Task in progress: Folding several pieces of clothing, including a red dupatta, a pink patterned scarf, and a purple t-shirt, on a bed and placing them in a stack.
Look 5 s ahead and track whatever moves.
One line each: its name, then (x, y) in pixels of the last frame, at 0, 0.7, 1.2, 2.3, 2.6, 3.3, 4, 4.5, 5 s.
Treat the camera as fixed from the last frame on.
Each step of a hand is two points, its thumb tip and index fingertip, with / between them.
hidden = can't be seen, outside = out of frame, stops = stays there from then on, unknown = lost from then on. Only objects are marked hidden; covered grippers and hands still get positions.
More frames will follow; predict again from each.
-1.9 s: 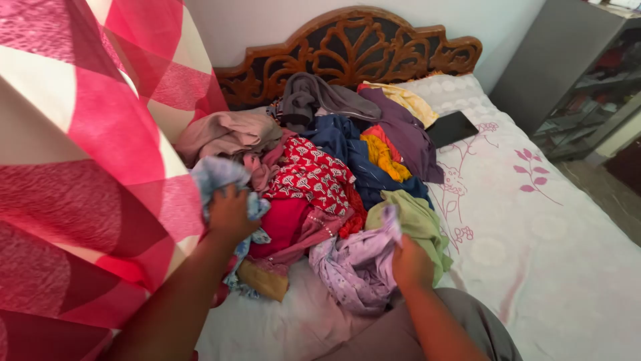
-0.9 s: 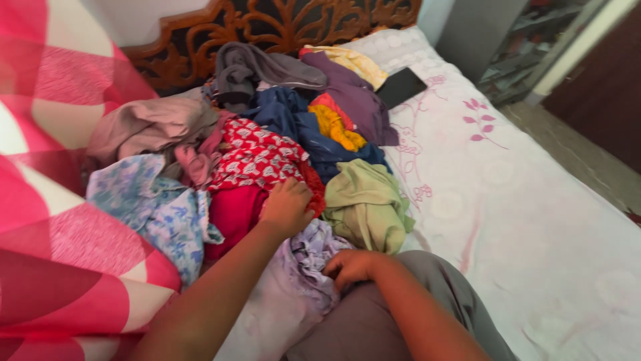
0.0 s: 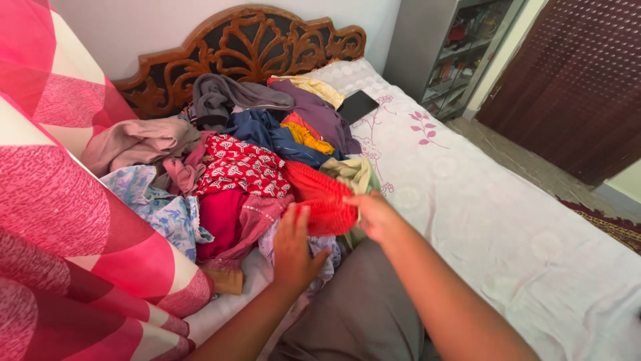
red dupatta: (322, 201) (349, 173) (334, 210) (390, 165) (471, 175) (503, 255) (428, 263) (492, 277) (482, 269)
lilac printed garment: (306, 256) (273, 236) (277, 257) (277, 257) (295, 227) (268, 194) (264, 215) stops
light green garment: (355, 180) (365, 214) (364, 176) (383, 211) (383, 211) (383, 211) (356, 203) (290, 156) (256, 153)
pink patterned scarf: (258, 221) (233, 182) (275, 272) stops
left hand: (328, 250)/(304, 208) (236, 216)/(250, 185) (305, 220)/(319, 178) (386, 153)/(396, 105) (269, 206)/(269, 190) (275, 189)/(256, 161) (359, 237)/(344, 227) (263, 134)/(251, 114) (247, 123)/(218, 90)
right hand: (345, 197)/(346, 192) (427, 147)/(428, 145) (366, 208)/(368, 198) (402, 143)/(409, 129) (592, 123)/(590, 113) outside (449, 310)/(473, 284) (577, 306)/(582, 309) (567, 306)/(593, 308)

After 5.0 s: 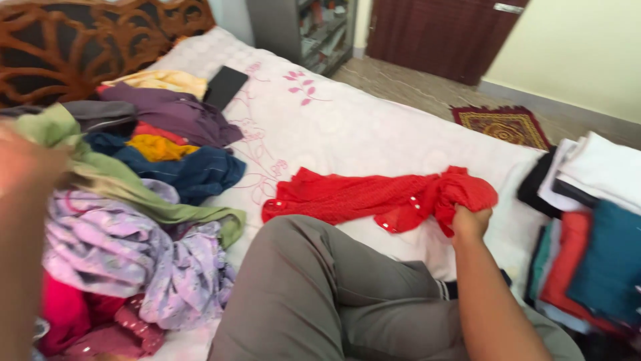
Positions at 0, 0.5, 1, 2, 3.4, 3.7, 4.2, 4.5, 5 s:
red dupatta: (386, 199) (384, 198) (382, 197) (390, 198) (403, 236) (403, 234) (404, 219) (393, 208) (406, 229)
light green garment: (110, 175) (155, 208) stops
left hand: (71, 148)/(3, 123) (378, 226)/(379, 212) (378, 218)/(377, 214) (362, 140)/(366, 150) (463, 176)/(455, 197) (435, 210)/(451, 201) (395, 168)/(402, 165) (365, 141)/(373, 137) (436, 168)/(440, 164)
right hand: (456, 202)/(476, 194) (481, 224)/(499, 199) (402, 230)/(388, 208) (451, 221)/(456, 209) (450, 217)/(443, 196) (453, 208)/(457, 188) (441, 217)/(446, 206) (458, 190)/(459, 189) (439, 161)/(446, 148)

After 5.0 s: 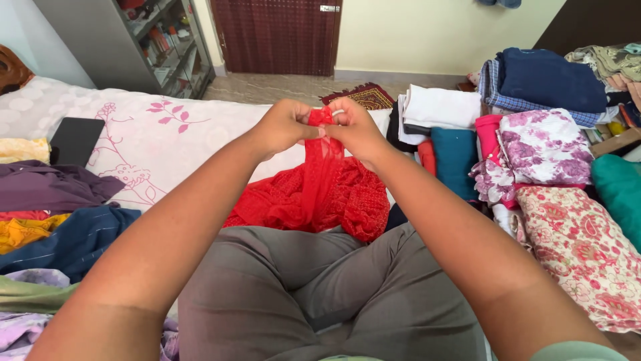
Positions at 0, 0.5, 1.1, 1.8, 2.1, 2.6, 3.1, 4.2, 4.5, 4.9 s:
red dupatta: (319, 196) (310, 188) (304, 172) (294, 129) (277, 129) (316, 179) (323, 170) (294, 209) (326, 203) (323, 187)
left hand: (322, 133)/(324, 128) (302, 108)/(305, 112) (246, 75)/(253, 73) outside unknown
right hand: (322, 126)/(323, 113) (320, 148)/(317, 153) (382, 149)/(377, 144) (496, 64)/(504, 54) (515, 68)/(517, 61) (369, 90)/(371, 91) (395, 104)/(393, 94) (418, 94)/(404, 83) (358, 105)/(349, 93) (392, 99)/(385, 83)

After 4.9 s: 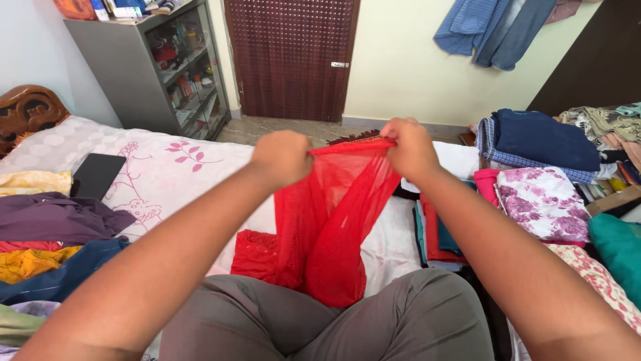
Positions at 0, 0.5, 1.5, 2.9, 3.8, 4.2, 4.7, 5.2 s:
red dupatta: (325, 226) (317, 215) (318, 236) (312, 245) (305, 241) stops
left hand: (306, 158)/(305, 158) (242, 145)/(241, 142) (346, 184)/(329, 160) (305, 206)/(309, 204) (297, 201)/(297, 203) (310, 207)/(311, 209) (310, 210)/(310, 214) (314, 210)/(313, 214)
right hand: (392, 148)/(385, 134) (436, 145)/(432, 134) (372, 145)/(365, 144) (370, 199)/(362, 197) (352, 198)/(349, 200) (315, 214)/(314, 213) (325, 206)/(324, 209) (320, 211)/(319, 212)

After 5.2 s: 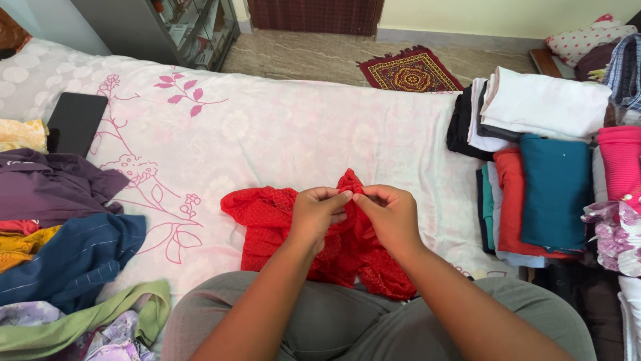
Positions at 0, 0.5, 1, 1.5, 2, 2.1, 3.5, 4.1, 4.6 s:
red dupatta: (335, 243) (328, 248) (325, 269) (287, 300) (261, 245) (257, 239) (260, 257) (261, 251) (224, 253)
left hand: (348, 193)/(346, 197) (338, 192)/(342, 192) (312, 197)/(317, 200) (206, 139)/(223, 145) outside outside outside outside outside
right hand: (357, 196)/(354, 196) (349, 214)/(340, 196) (329, 215)/(325, 203) (292, 290)/(268, 238) (319, 344)/(298, 301) (343, 341)/(316, 302) (400, 224)/(402, 221) (437, 205)/(437, 203) (506, 168)/(499, 161)

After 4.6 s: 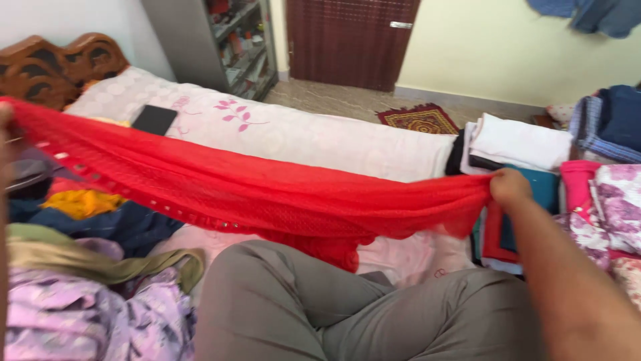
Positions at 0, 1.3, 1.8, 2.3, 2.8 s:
red dupatta: (275, 201) (292, 199) (304, 191) (305, 193) (299, 170)
left hand: (28, 109)/(35, 107) (281, 90)/(285, 88) (295, 78)/(309, 82) (311, 83)/(321, 89) (269, 37)/(279, 44)
right hand: (501, 177)/(496, 173) (290, 121)/(285, 114) (308, 109)/(303, 99) (338, 110)/(337, 106) (351, 110)/(352, 101)

